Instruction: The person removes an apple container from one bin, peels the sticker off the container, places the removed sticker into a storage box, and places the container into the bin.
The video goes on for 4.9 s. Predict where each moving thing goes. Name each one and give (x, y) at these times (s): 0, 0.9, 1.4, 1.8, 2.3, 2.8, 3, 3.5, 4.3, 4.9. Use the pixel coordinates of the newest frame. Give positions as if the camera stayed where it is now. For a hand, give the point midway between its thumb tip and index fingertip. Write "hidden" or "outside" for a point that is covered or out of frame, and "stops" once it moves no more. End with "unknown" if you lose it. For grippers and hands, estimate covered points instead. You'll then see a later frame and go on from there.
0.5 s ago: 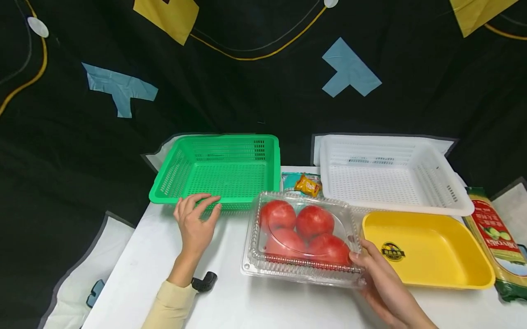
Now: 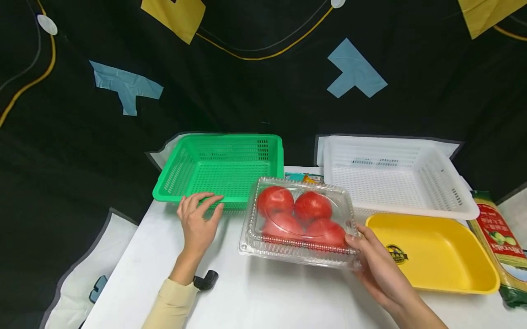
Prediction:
clear plastic container of red fruit: (301, 221) (281, 198) (271, 186) (265, 180) (258, 172) (256, 168) (254, 164) (242, 159) (234, 166) (235, 170)
right hand: (339, 229) (319, 205) (309, 193) (302, 185) (291, 176) (286, 169) (286, 166) (273, 158) (252, 165) (259, 166)

